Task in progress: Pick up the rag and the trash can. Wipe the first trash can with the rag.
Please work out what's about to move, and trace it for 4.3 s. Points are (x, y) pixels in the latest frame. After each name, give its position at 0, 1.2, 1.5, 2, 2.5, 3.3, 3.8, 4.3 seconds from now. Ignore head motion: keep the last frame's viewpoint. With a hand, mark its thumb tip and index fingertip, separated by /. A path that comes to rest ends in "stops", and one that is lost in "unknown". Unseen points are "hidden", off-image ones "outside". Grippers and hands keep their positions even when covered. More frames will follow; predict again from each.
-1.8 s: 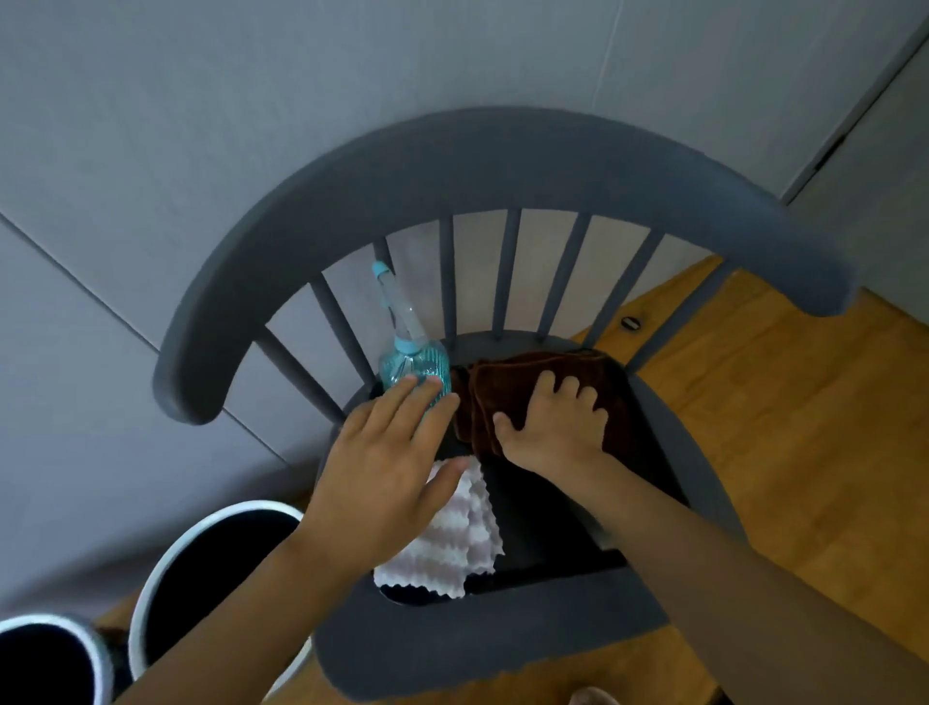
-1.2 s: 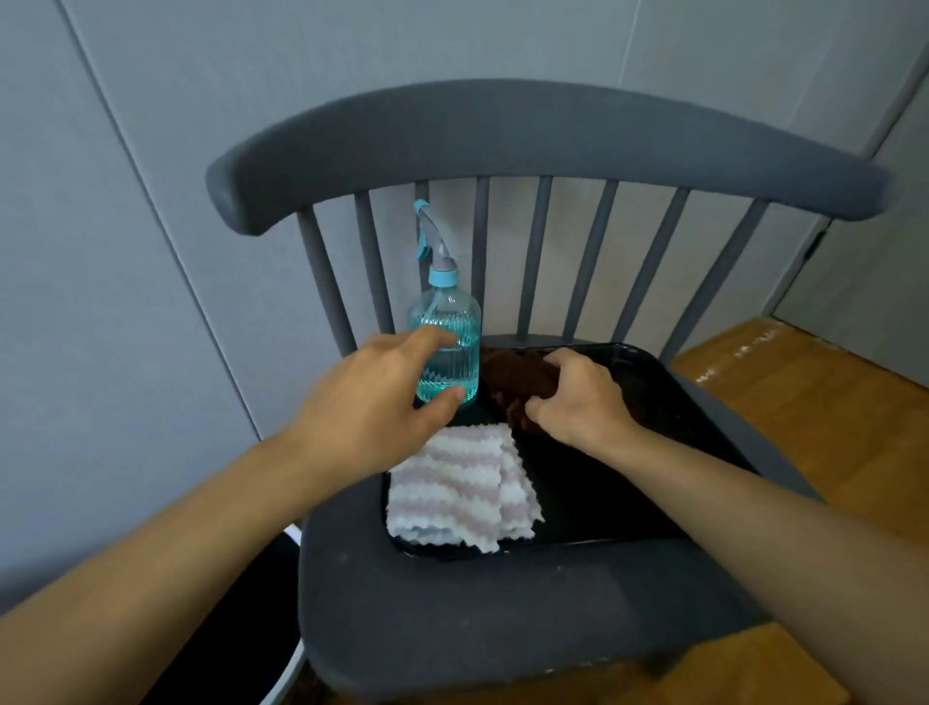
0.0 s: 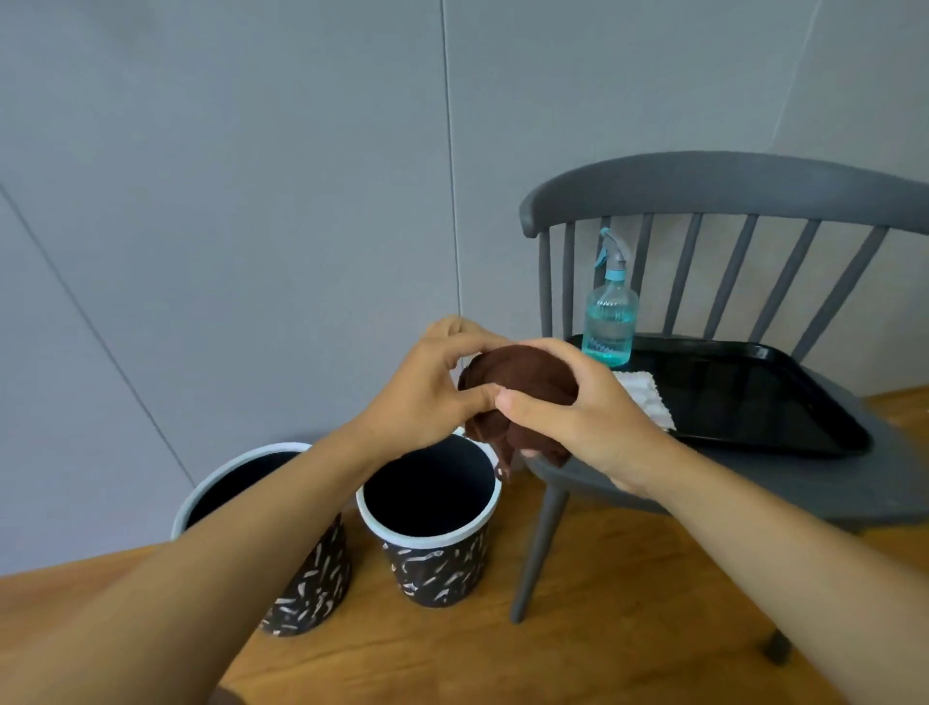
brown rag: (520, 390) (602, 427) (715, 403) outside outside outside outside outside
black trash can with pale rim: (431, 520) (420, 553) (383, 501) (612, 415) (701, 491) (667, 357) (687, 400) (681, 398)
left hand: (507, 389)/(519, 350) (398, 495)/(394, 496) (336, 383)/(320, 384) (602, 209)/(592, 233) (728, 318)/(740, 333) (700, 212)/(705, 207) (722, 204)/(729, 213) (781, 154)/(758, 200)
right hand: (495, 394)/(508, 347) (580, 453)/(583, 392) (678, 429)/(683, 367) outside outside outside outside (875, 270)/outside

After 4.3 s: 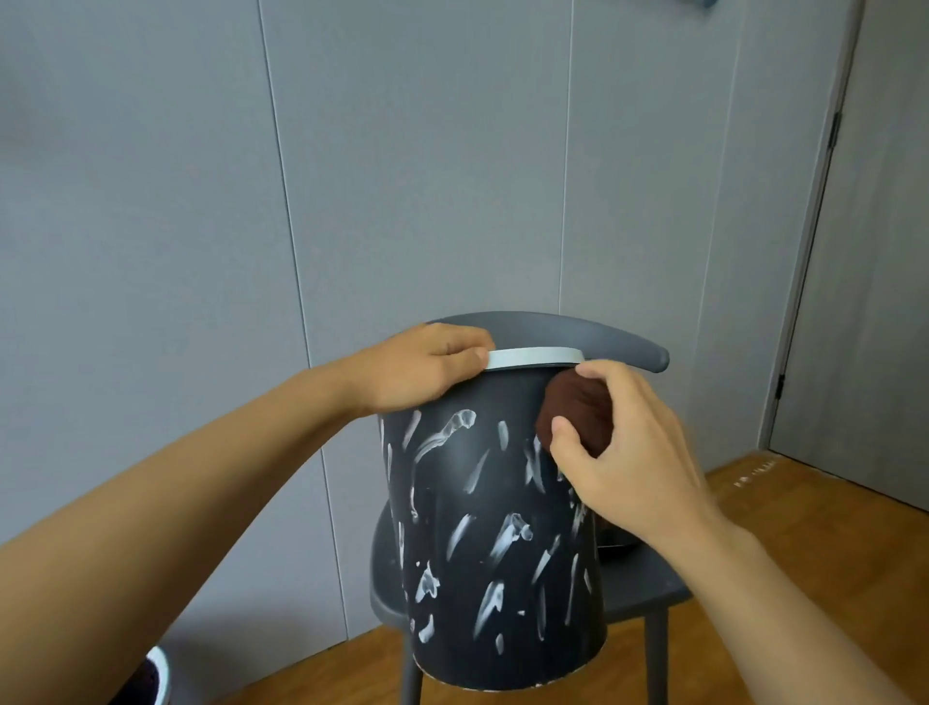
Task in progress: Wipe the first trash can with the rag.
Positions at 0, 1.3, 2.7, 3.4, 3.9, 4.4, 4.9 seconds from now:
brown rag: (576, 411) (529, 483) (533, 554) (535, 507) (532, 602) (547, 531) (542, 499)
black trash can with pale rim: (495, 519) (488, 511) (481, 508) (484, 496) (487, 498) (494, 498) (485, 489)
left hand: (486, 351)/(479, 380) (522, 342)/(502, 364) (523, 344)/(507, 358) (523, 337)/(507, 349) (533, 340)/(513, 355) (545, 345)/(527, 357) (532, 338)/(516, 351)
right hand: (555, 422)/(575, 371) (505, 505)/(501, 450) (512, 587)/(494, 528) (512, 533)/(509, 471) (516, 637)/(501, 597) (527, 552)/(521, 499) (528, 521)/(520, 466)

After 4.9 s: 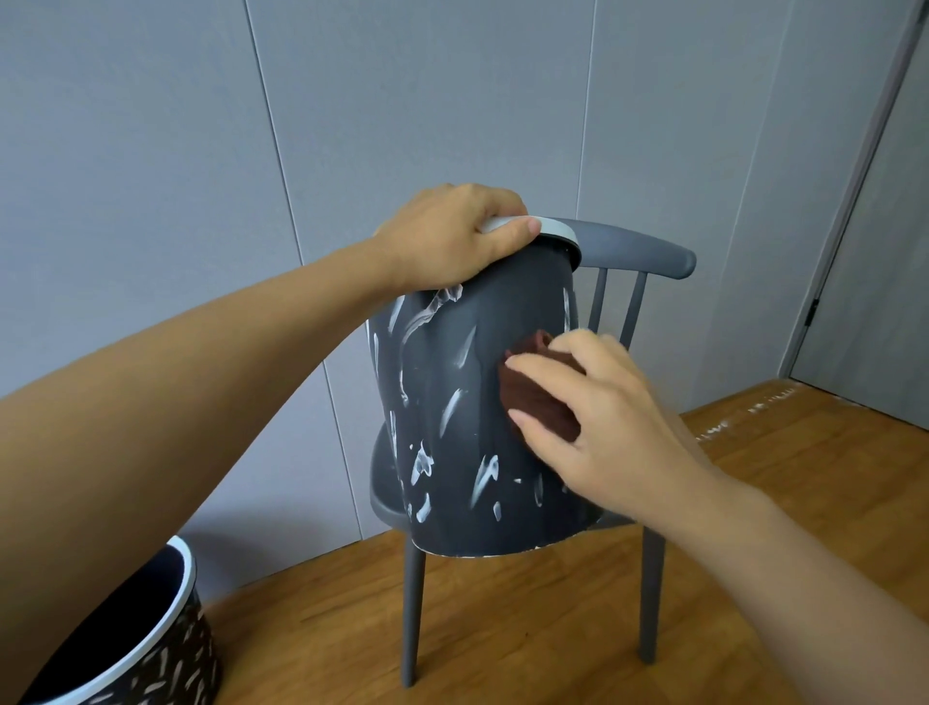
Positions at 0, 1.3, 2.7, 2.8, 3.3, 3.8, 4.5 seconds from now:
brown rag: (537, 395) (531, 529) (537, 454) (538, 524) (516, 528) (521, 562) (540, 419)
left hand: (534, 218)/(517, 238) (531, 216)/(516, 237) (524, 216)/(509, 236) (526, 218)/(510, 238) (529, 218)/(511, 238) (530, 217)/(515, 237) (527, 218)/(488, 248)
right hand: (520, 416)/(515, 362) (507, 557)/(489, 526) (508, 466)/(497, 429) (510, 543)/(496, 512) (496, 554)/(485, 507) (498, 585)/(490, 547) (518, 456)/(517, 372)

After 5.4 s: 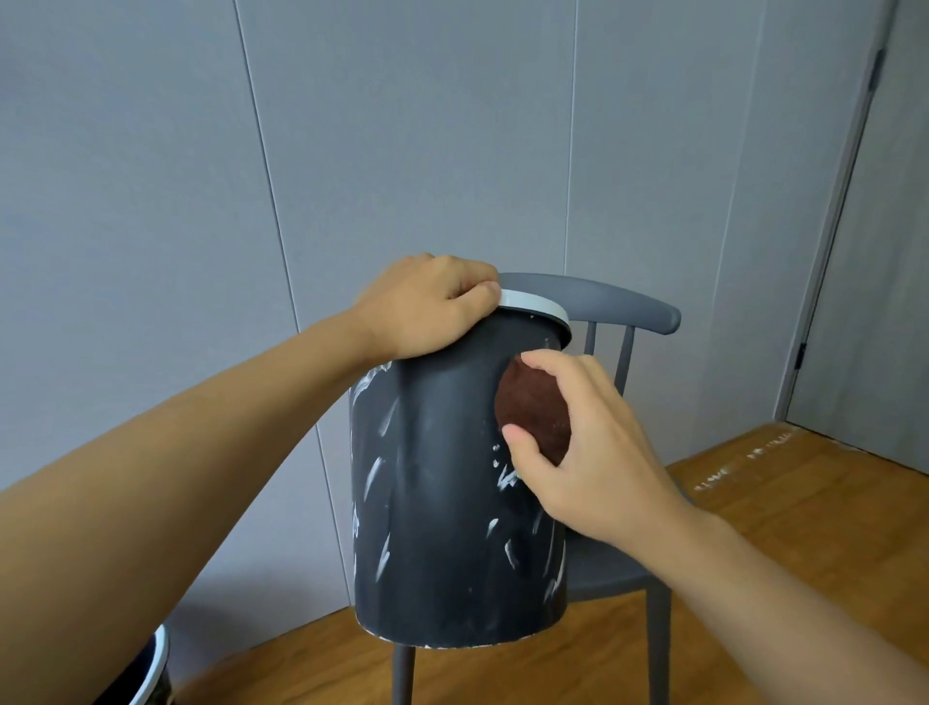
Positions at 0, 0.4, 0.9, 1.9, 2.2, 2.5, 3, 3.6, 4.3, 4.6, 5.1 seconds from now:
brown rag: (531, 407) (521, 443) (504, 450) (515, 413) (516, 487) (513, 549) (515, 530) (516, 485) (506, 573) (506, 484) (483, 499)
black trash can with pale rim: (457, 467) (449, 468) (446, 472) (449, 467) (444, 466) (442, 466) (446, 466) (445, 463) (447, 459) stops
left hand: (489, 282)/(473, 312) (476, 276)/(441, 309) (491, 285)/(467, 304) (501, 298)/(472, 308) (489, 297)/(449, 309) stops
right hand: (507, 431)/(517, 365) (499, 464)/(488, 417) (491, 470)/(479, 414) (496, 419)/(492, 380) (493, 501)/(485, 467) (491, 560)/(482, 530) (492, 541)/(491, 509) (508, 506)/(494, 455) (490, 585)/(475, 549) (491, 493)/(486, 458) (468, 515)/(465, 484)

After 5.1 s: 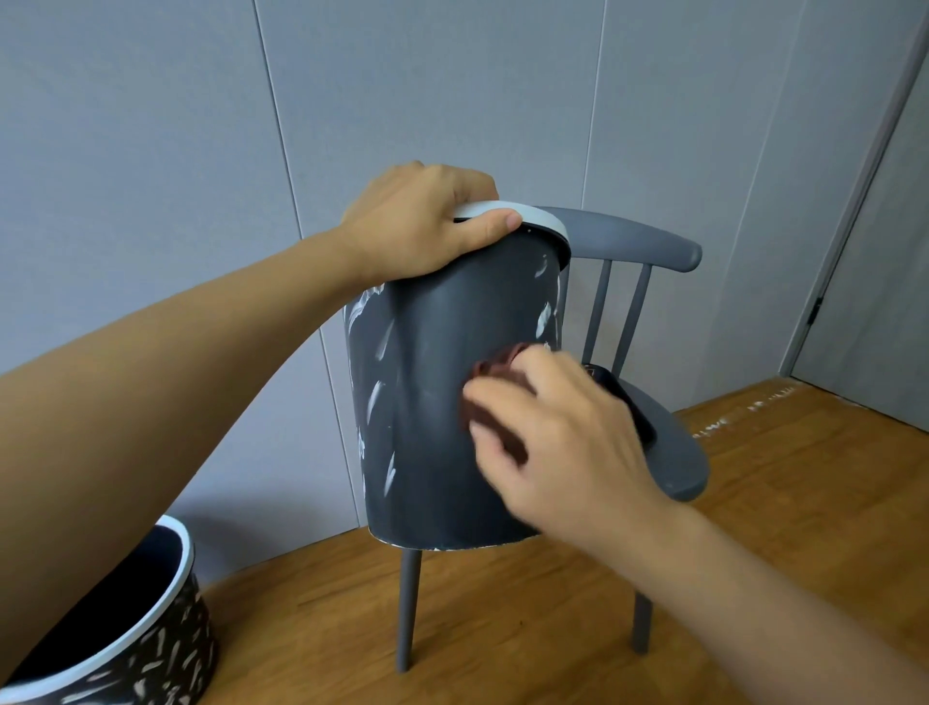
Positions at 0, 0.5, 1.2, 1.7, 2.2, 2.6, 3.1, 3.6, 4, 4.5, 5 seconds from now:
brown rag: (495, 411) (497, 452) (520, 436) (590, 277) (557, 286) (565, 273) (537, 357) (542, 316) (545, 307) (547, 338) (544, 391)
black trash can with pale rim: (453, 375) (453, 381) (480, 384) (492, 400) (483, 396) (488, 399) (488, 400) (482, 393) (478, 392) (477, 386) (471, 376)
left hand: (513, 210)/(469, 226) (499, 209)/(504, 205) (519, 202)/(470, 230) (507, 205)/(480, 241) (507, 200)/(458, 235) (527, 199)/(480, 234) (531, 204)/(479, 238) (523, 217)/(454, 235) (518, 215)/(451, 234) (516, 214)/(450, 233) (507, 209)/(442, 231)
right hand: (480, 426)/(477, 398) (476, 465)/(468, 434) (493, 448)/(486, 405) (565, 280)/(591, 245) (542, 292)/(546, 252) (553, 278)/(547, 252) (528, 378)/(514, 342) (525, 329)/(523, 297) (526, 317)/(522, 292) (528, 346)/(532, 309) (521, 403)/(526, 370)

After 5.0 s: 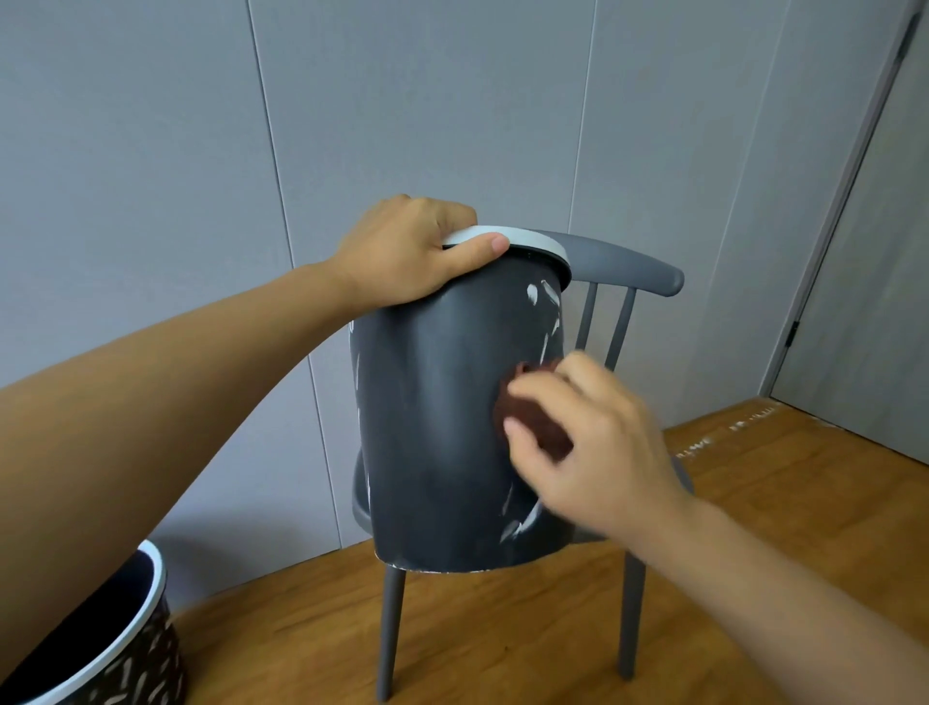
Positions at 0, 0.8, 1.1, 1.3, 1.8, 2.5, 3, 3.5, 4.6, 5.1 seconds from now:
brown rag: (531, 414) (572, 460) (548, 544) (559, 491) (540, 540) (563, 474) (511, 541) (535, 471) (560, 319) (535, 332)
left hand: (497, 234)/(432, 254) (487, 232)/(424, 253) (499, 236)/(432, 253) (493, 232)/(427, 252) (490, 229)/(421, 250) (507, 237)/(437, 254) (506, 233)/(438, 253) (471, 231)/(458, 240) (488, 222)/(435, 255) (474, 224)/(423, 257)
right hand: (509, 427)/(514, 393) (549, 466)/(554, 441) (524, 555)/(526, 528) (537, 498)/(545, 476) (518, 550)/(525, 523) (542, 481)/(544, 454) (490, 556)/(486, 536) (511, 495)/(520, 437) (527, 331)/(547, 281) (509, 338)/(528, 296)

